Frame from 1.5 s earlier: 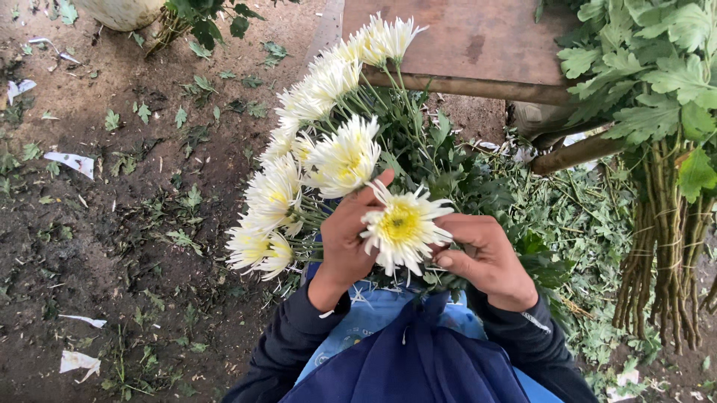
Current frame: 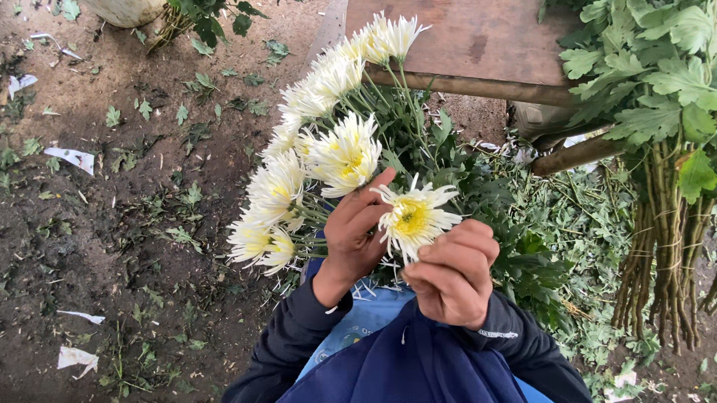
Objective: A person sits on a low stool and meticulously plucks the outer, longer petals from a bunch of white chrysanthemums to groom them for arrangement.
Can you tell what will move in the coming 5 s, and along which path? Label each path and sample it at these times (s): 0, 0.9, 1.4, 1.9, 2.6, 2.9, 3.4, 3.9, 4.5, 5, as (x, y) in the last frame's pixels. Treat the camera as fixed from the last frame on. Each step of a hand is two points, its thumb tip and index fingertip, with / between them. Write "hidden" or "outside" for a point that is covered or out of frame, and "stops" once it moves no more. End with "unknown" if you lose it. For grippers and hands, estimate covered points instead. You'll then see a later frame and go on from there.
white chrysanthemum stem: (387, 193) (470, 155) (462, 156) (504, 66) hidden hidden hidden hidden hidden hidden
white chrysanthemum stem: (278, 204) (278, 204) (278, 204) (278, 204) (302, 215) (328, 206) (433, 146) (392, 175) (354, 164) (354, 152)
left hand: (389, 208)/(396, 212) (396, 202)/(395, 190) (416, 205)/(422, 201) (426, 248)/(426, 221) (364, 259)/(364, 246) (363, 253)/(362, 240) (362, 272)/(354, 259) (391, 260)/(390, 266) (383, 189)/(388, 178) (377, 190)/(389, 188)
right hand: (408, 274)/(405, 268) (455, 206)/(467, 187) (454, 185)/(457, 172) (485, 117)/(518, 103) (386, 248)/(381, 227) (404, 234)/(394, 221) (453, 199)/(448, 204) (436, 219)/(433, 213) (419, 216)/(416, 199) (390, 195)/(394, 181)

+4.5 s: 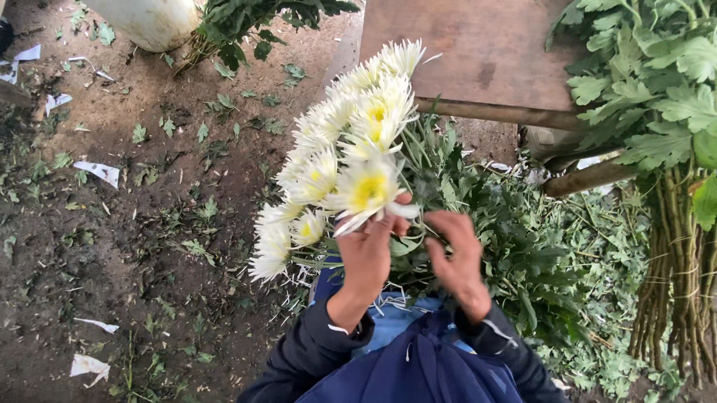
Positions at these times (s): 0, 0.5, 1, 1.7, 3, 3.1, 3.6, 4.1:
white chrysanthemum stem: (364, 185) (365, 173) (365, 166) (363, 167) (366, 166) (367, 164) (365, 166) (366, 179)
left hand: (392, 209)/(397, 198) (386, 209)/(398, 207) (392, 205)/(404, 208) (388, 203)/(402, 204) (387, 201)/(404, 202) (388, 202)/(403, 202) (384, 203)/(401, 203) (389, 221)/(400, 234)
right hand: (428, 235)/(425, 219) (398, 216)/(402, 203) (438, 182)/(430, 176) (439, 205)/(414, 192) (418, 183)/(417, 168) (403, 184)/(404, 177) (449, 189)/(434, 179) (449, 180)/(442, 177)

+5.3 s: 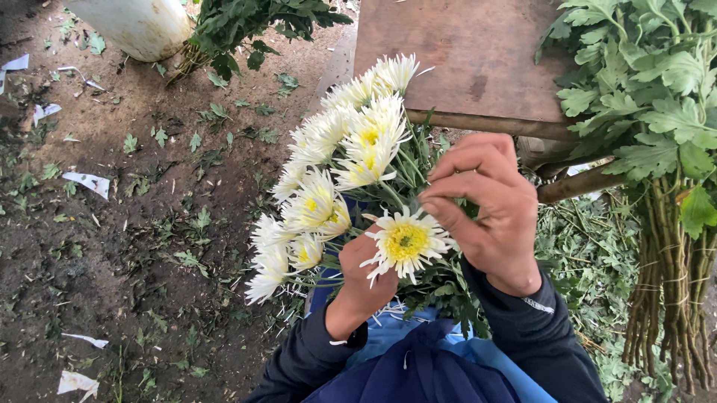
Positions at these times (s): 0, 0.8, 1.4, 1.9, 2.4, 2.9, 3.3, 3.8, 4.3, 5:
white chrysanthemum stem: (375, 207) (379, 211) (382, 214) (383, 215) (381, 216) (369, 186) (373, 187) (377, 182) stops
left hand: (394, 247)/(405, 245) (411, 252)/(409, 256) (410, 263)/(417, 255) (421, 268)/(427, 256) (410, 263)/(416, 253) (401, 209)/(408, 222) (397, 210)/(401, 223) (407, 206)/(403, 216) (413, 203)/(409, 214) (405, 196)/(407, 216)
right hand: (423, 198)/(421, 194) (435, 190)/(437, 192) (419, 185)/(412, 201) (420, 244)/(405, 255) (411, 223)/(399, 224) (433, 232)/(424, 230) (410, 228)/(405, 226) (398, 229)/(406, 216) (404, 221)/(421, 216) (407, 259)/(408, 259)

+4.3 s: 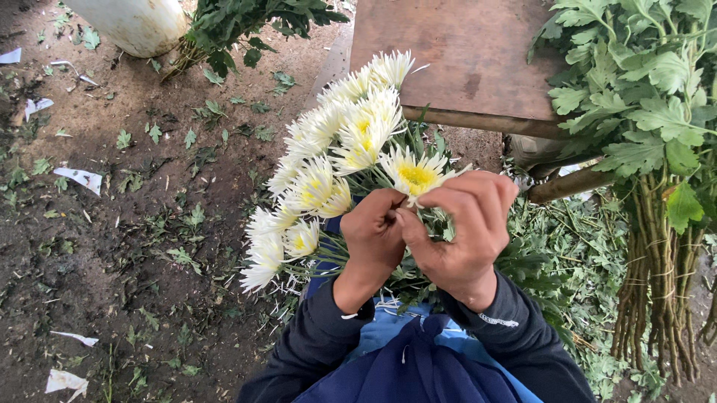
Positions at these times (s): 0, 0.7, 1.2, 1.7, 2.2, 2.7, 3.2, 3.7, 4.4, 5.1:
white chrysanthemum stem: (378, 174) (377, 172) (382, 181) (378, 197) (374, 200) (355, 180) (356, 188) (355, 204) (369, 178) (367, 191)
left hand: (410, 196)/(406, 207) (402, 189)/(404, 208) (400, 210)/(407, 209) (396, 219)/(395, 227) (395, 216)/(395, 215) (380, 204)/(390, 204) (385, 217)/(395, 219) (382, 237)/(385, 233) (395, 205)/(386, 188) (387, 213)/(392, 208)
right hand: (403, 208)/(419, 204) (405, 248)/(405, 248) (508, 241)/(483, 245) (453, 195)/(423, 186) (437, 186)/(422, 198) (456, 260)/(437, 264) (426, 200)/(414, 201) (395, 204)/(389, 196) (404, 194)/(403, 194) (430, 192)/(425, 190)

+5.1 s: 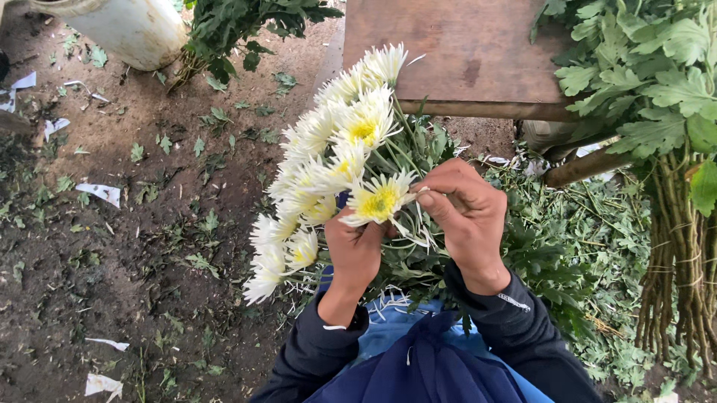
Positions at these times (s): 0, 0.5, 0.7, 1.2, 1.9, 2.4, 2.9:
white chrysanthemum stem: (361, 193) (352, 185) (355, 189) (366, 197) (364, 197) (368, 189) (371, 167)
left hand: (385, 212)/(390, 206) (382, 201)/(388, 197) (381, 203)/(387, 199) (384, 215)/(389, 209) (397, 210)/(399, 213) (400, 198)/(400, 213) (404, 172)/(399, 185)
right hand: (421, 191)/(416, 189) (445, 232)/(423, 235) (416, 208)/(407, 193) (491, 269)/(467, 268) (435, 203)/(431, 193) (407, 214)/(407, 217) (471, 209)/(456, 204)

